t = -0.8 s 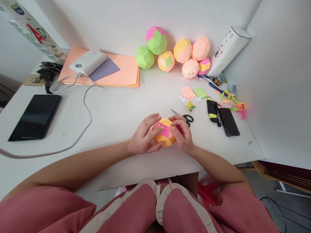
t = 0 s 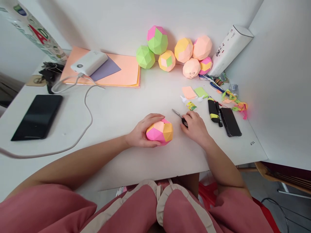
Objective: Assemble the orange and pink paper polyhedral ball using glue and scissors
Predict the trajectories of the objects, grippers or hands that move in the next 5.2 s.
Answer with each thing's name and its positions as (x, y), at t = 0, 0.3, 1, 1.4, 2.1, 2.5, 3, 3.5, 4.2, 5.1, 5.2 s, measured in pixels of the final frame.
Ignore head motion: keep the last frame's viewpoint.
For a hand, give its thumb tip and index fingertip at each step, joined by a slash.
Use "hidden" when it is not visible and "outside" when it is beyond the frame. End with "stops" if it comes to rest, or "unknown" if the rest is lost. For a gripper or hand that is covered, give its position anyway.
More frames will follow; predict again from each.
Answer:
black-handled scissors: (183, 118) (183, 118) (189, 115) (188, 124) (195, 124) (189, 131) (183, 128) (181, 127) (180, 129) (184, 129) (183, 129)
left hand: (161, 144)/(166, 118) (159, 140)/(167, 119) (160, 143)/(166, 125) (160, 141)/(166, 125) (160, 141)/(165, 124) (160, 139)/(167, 124) (159, 137)/(166, 123) (160, 137)/(166, 123) (160, 139)/(167, 124) (161, 131)/(168, 125) (161, 130)/(167, 125)
right hand: (182, 123)/(181, 119) (189, 126)/(183, 120) (188, 117)/(189, 117) (191, 117)/(193, 121) (188, 129)/(195, 125) (183, 134)/(186, 134) (178, 130)/(181, 127) (179, 128)/(181, 126) (177, 130)/(180, 126) (180, 131)/(183, 128) (179, 131)/(181, 128)

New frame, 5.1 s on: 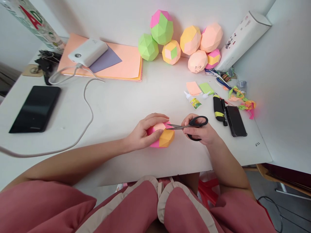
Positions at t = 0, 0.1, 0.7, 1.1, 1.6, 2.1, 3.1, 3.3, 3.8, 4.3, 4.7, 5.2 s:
black-handled scissors: (188, 127) (187, 128) (187, 128) (185, 128) (189, 117) (195, 124) (186, 129) (190, 126) (182, 120) (180, 127) (183, 123) (183, 123)
left hand: (163, 129)/(171, 123) (164, 128)/(170, 122) (164, 130)/(169, 124) (165, 129)/(169, 125) (164, 134)/(169, 120) (165, 135)/(171, 118) (166, 137)/(172, 118) (163, 133)/(171, 119) (161, 133)/(171, 125) (161, 135)/(171, 131) (165, 135)/(169, 129) (165, 137)/(166, 135)
right hand: (183, 130)/(186, 126) (183, 130)/(185, 126) (184, 130)/(186, 126) (182, 131)/(184, 127) (187, 118)/(186, 117) (190, 122)/(194, 120) (182, 128)/(185, 125) (186, 126)/(189, 123) (185, 124)/(179, 120) (186, 126)/(177, 119) (172, 138)/(167, 128) (169, 141)/(167, 133)

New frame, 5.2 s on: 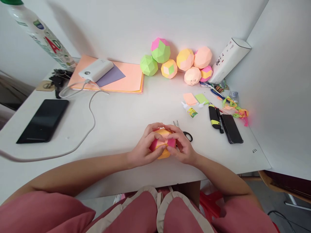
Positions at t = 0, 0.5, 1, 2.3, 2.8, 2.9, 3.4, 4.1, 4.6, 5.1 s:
orange and pink paper polyhedral ball: (163, 143) (162, 139) (167, 136) (161, 155) (160, 155) (160, 156) (159, 155) (160, 154) stops
glue bottle with yellow-green label: (190, 111) (190, 111) (190, 111) (192, 118) (184, 128) (183, 130) (179, 140) stops
left hand: (164, 144)/(164, 142) (154, 132)/(156, 135) (162, 151)/(168, 126) (158, 143)/(173, 140) (157, 145)/(172, 140) (157, 146)/(172, 141) (158, 145)/(171, 141) (159, 146)/(172, 140) stops
right hand: (168, 148)/(165, 141) (162, 154)/(165, 131) (160, 149)/(167, 126) (199, 118)/(196, 111) (187, 133)/(190, 122) (186, 135)/(189, 124) (179, 148)/(185, 135) (178, 153)/(187, 131) stops

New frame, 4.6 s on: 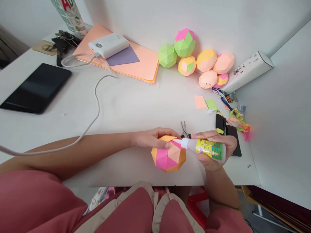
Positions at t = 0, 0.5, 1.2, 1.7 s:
right hand: (196, 158)/(214, 139) (195, 159)/(213, 140) (191, 160)/(213, 146) (191, 158)/(214, 149)

